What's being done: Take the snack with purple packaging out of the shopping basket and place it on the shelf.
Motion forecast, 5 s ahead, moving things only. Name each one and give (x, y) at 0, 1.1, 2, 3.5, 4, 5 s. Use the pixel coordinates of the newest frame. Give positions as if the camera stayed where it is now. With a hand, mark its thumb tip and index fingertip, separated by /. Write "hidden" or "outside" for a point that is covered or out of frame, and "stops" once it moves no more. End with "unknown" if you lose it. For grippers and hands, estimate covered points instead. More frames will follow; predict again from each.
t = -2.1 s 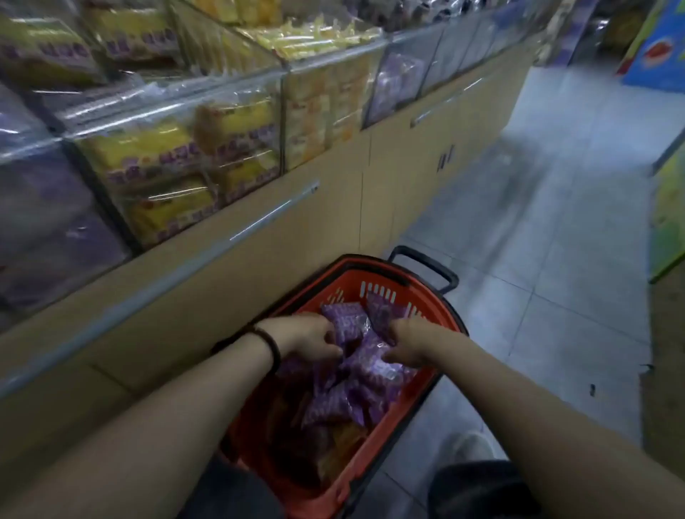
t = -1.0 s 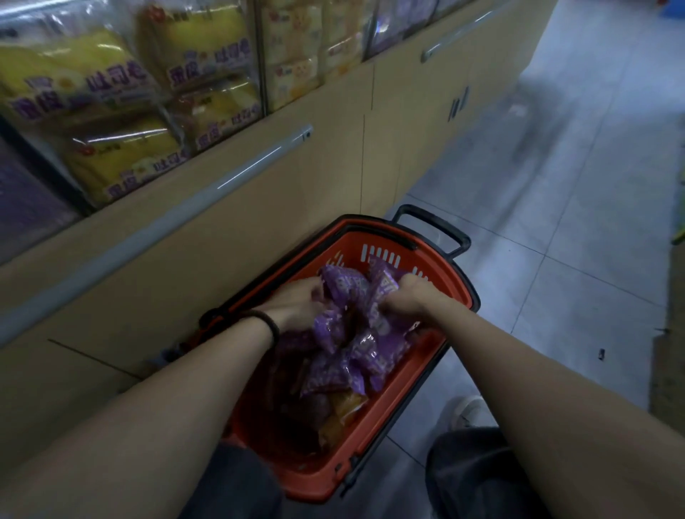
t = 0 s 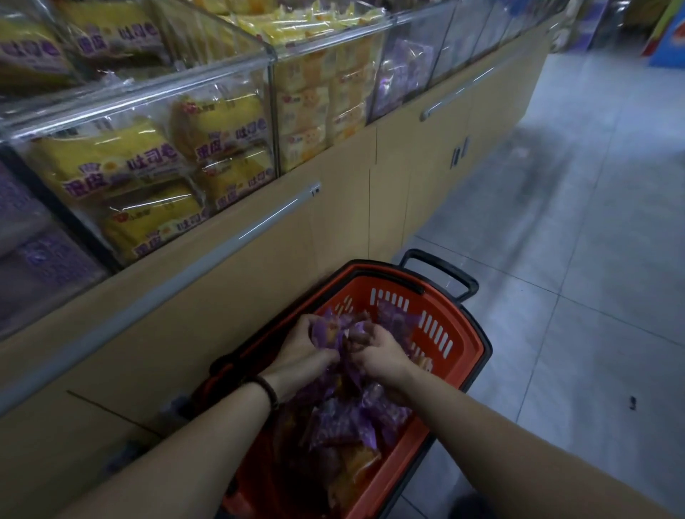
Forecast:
purple snack packet: (327, 333) (290, 326) (212, 121) outside outside outside
purple snack packet: (360, 335) (356, 312) (377, 124) (346, 13) outside outside
left hand: (340, 356)/(329, 330) (276, 340)/(283, 311) (268, 95)/(225, 70) outside outside outside
right hand: (351, 362)/(354, 345) (354, 338)/(371, 295) (419, 126)/(380, 26) (356, 9)/(350, 6) outside outside

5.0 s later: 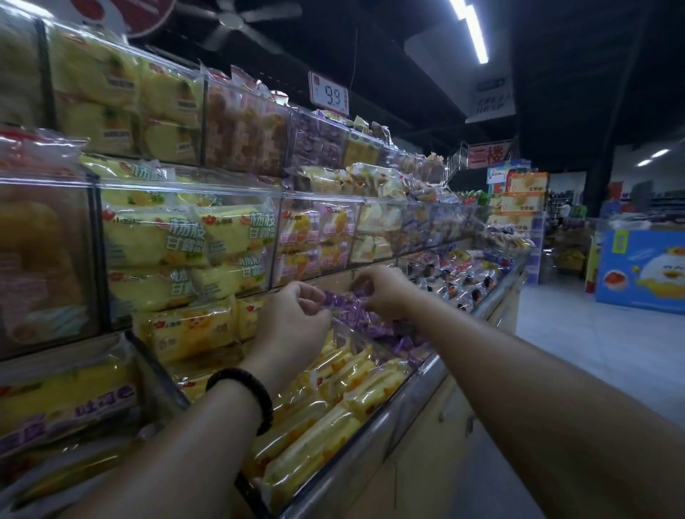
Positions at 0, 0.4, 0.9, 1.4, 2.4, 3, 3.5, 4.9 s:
purple snack packet: (349, 310) (368, 320) (368, 320) hidden hidden hidden hidden hidden
left hand: (326, 309)/(323, 298) (367, 318)/(364, 309) outside outside outside outside outside outside/(452, 455)
right hand: (368, 307)/(354, 287) (434, 327)/(427, 317) outside outside outside outside outside outside

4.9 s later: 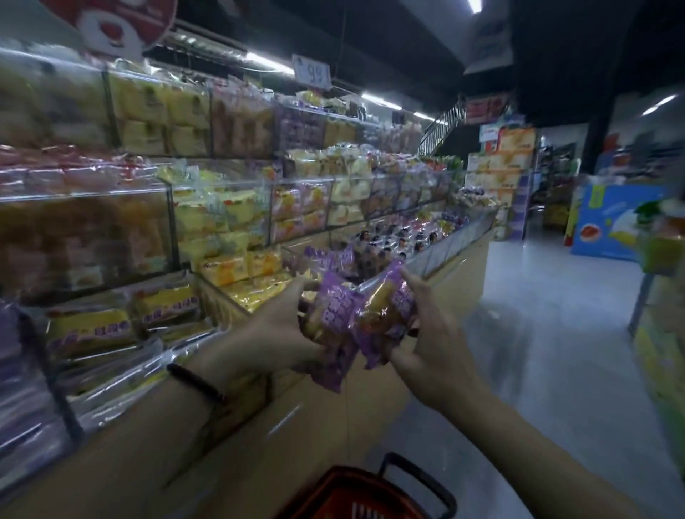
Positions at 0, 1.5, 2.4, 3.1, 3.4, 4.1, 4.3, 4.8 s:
purple snack packet: (332, 326) (292, 239) (320, 253) (323, 262) (323, 262) hidden hidden hidden
purple snack packet: (382, 312) (344, 266) (344, 266) (344, 266) (344, 266) hidden hidden hidden
left hand: (334, 358)/(331, 290) (301, 250)/(287, 221) (300, 264)/(296, 261) (342, 390)/(336, 366) outside/(321, 518) outside outside outside
right hand: (378, 342)/(401, 270) (303, 241)/(286, 223) (331, 260)/(322, 245) (338, 367)/(342, 362) (362, 512)/(364, 506) outside outside outside

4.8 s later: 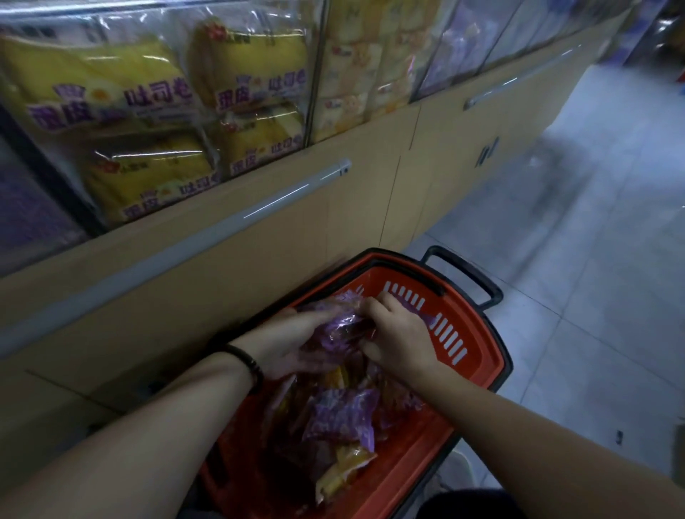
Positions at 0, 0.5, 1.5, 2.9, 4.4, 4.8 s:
purple snack packet: (339, 326) (325, 316) (338, 245) outside outside outside
purple snack packet: (415, 312) (396, 326) (366, 264) outside outside outside
left hand: (343, 305)/(344, 325) (324, 331)/(317, 316) (360, 273)/(360, 264) outside outside outside
right hand: (357, 341)/(358, 310) (408, 339)/(418, 309) (380, 278)/(407, 252) outside outside outside

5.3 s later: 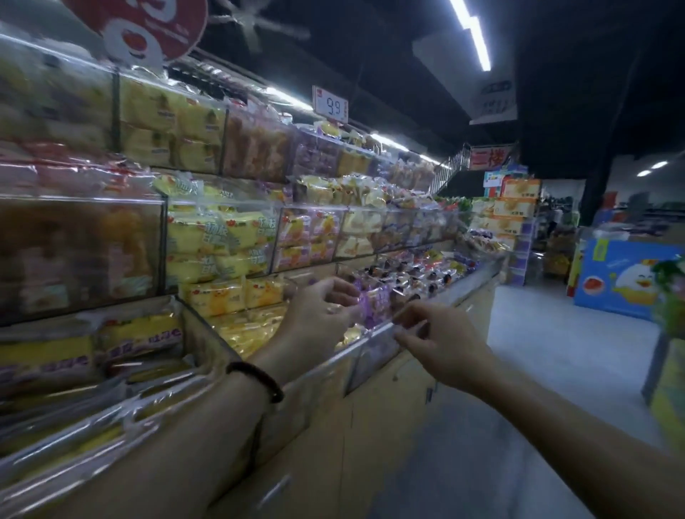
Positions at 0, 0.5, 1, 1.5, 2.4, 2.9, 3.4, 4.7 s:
purple snack packet: outside outside outside outside outside outside outside (307, 274)
purple snack packet: outside outside outside outside outside outside outside (401, 270)
left hand: (361, 309)/(358, 299) outside outside outside outside outside outside (316, 290)/(304, 279)
right hand: (393, 329)/(393, 325) outside outside outside outside outside outside (398, 281)/(407, 259)

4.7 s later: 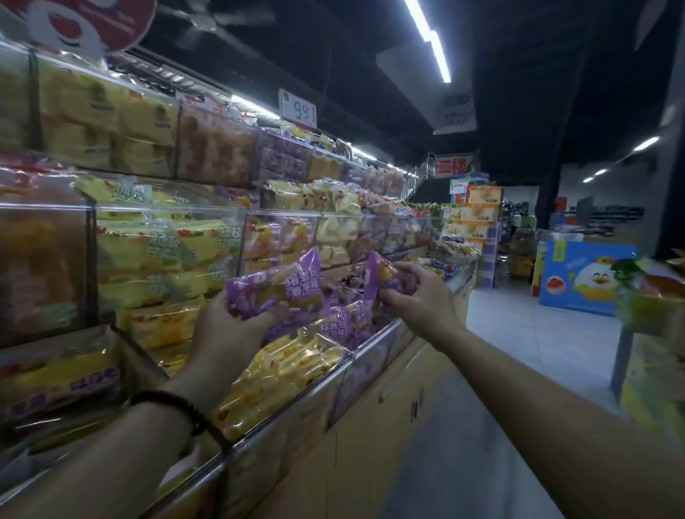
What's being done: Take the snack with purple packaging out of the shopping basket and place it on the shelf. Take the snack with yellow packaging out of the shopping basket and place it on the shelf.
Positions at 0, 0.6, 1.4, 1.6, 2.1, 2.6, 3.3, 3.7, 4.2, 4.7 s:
purple snack packet: (276, 290) (281, 306) (332, 287) (342, 306) (327, 326) (343, 321) (343, 321) hidden hidden hidden
purple snack packet: (387, 280) (355, 319) (370, 318) (370, 318) (370, 318) (370, 318) (370, 318) hidden hidden hidden
left hand: (288, 308)/(273, 296) (291, 324)/(276, 303) (305, 320)/(276, 289) (291, 313)/(269, 296) (291, 317)/(277, 308) (310, 339)/(313, 335) outside outside outside outside
right hand: (382, 292)/(390, 266) (365, 326)/(368, 314) (343, 286)/(336, 272) (353, 310)/(348, 299) (342, 343)/(332, 333) (425, 345)/(415, 340) outside outside outside outside

